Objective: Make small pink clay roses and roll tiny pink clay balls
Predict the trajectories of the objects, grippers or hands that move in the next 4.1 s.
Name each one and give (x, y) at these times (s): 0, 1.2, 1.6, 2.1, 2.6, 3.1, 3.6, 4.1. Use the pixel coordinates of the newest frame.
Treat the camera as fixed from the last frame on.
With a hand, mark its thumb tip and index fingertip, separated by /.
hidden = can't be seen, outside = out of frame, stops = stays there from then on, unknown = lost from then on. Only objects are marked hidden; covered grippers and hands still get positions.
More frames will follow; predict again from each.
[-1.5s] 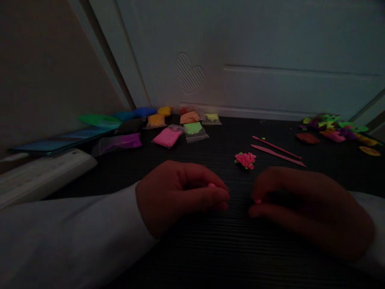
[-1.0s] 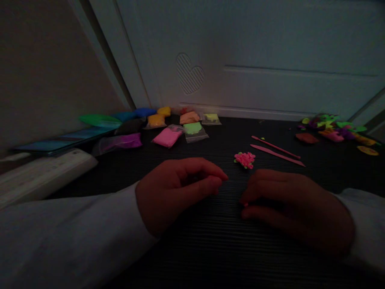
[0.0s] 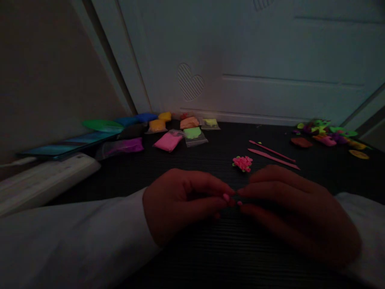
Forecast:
pink clay lump: (226, 197) (226, 189) (225, 188) (222, 187) (221, 184) (228, 194) (230, 199) (215, 172)
tiny pink clay ball: hidden (247, 197) hidden hidden hidden (226, 201) stops
left hand: (230, 207)/(237, 201) (229, 190)/(226, 193) (228, 190)/(225, 194) (226, 188)/(223, 194) (224, 185)/(223, 192) (230, 196)/(226, 204) (232, 205)/(231, 213) (215, 173)/(217, 176)
right hand: (251, 213)/(238, 197) (257, 205)/(255, 204) (258, 187)/(243, 178) (249, 197)/(237, 193) (237, 204)/(227, 205) (239, 207)/(229, 193) (243, 208)/(232, 204) (263, 194)/(244, 188)

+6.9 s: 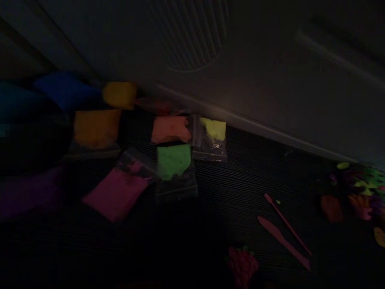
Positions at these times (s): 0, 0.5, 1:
pink clay lump: hidden outside (199, 286)
right hand: outside/(212, 281) outside outside

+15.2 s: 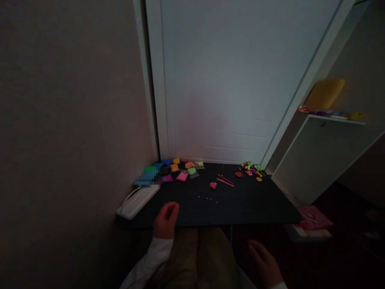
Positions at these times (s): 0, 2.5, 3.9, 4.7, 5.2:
pink clay lump: (199, 197) hidden (201, 194) (206, 194) (207, 194)
left hand: (179, 206)/(178, 201) (198, 200)/(198, 198) (200, 199)/(200, 197) (204, 200)/(205, 197) (206, 203)/(206, 196)
right hand: (249, 247)/(246, 242) (230, 207)/(230, 208) (217, 204)/(217, 200) (212, 203)/(211, 200) (209, 204)/(208, 201)

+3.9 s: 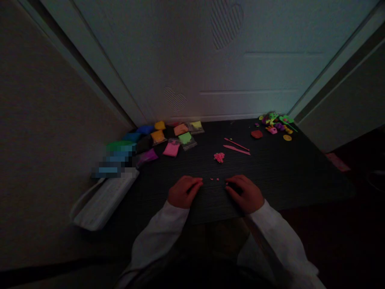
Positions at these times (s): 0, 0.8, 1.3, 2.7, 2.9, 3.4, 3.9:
pink clay lump: (201, 184) (209, 187) (210, 189) (214, 190) (214, 191) hidden hidden
left hand: (201, 185)/(201, 180) (208, 189)/(208, 182) (211, 192)/(209, 180) (211, 187)/(212, 183) (212, 189)/(213, 183) (208, 185)/(208, 179) (198, 180)/(198, 177)
right hand: (228, 187)/(227, 180) (220, 196)/(218, 189) (216, 196)/(214, 189) (221, 197)/(219, 189) (219, 198)/(216, 191) (235, 182)/(232, 175) (242, 169)/(237, 165)

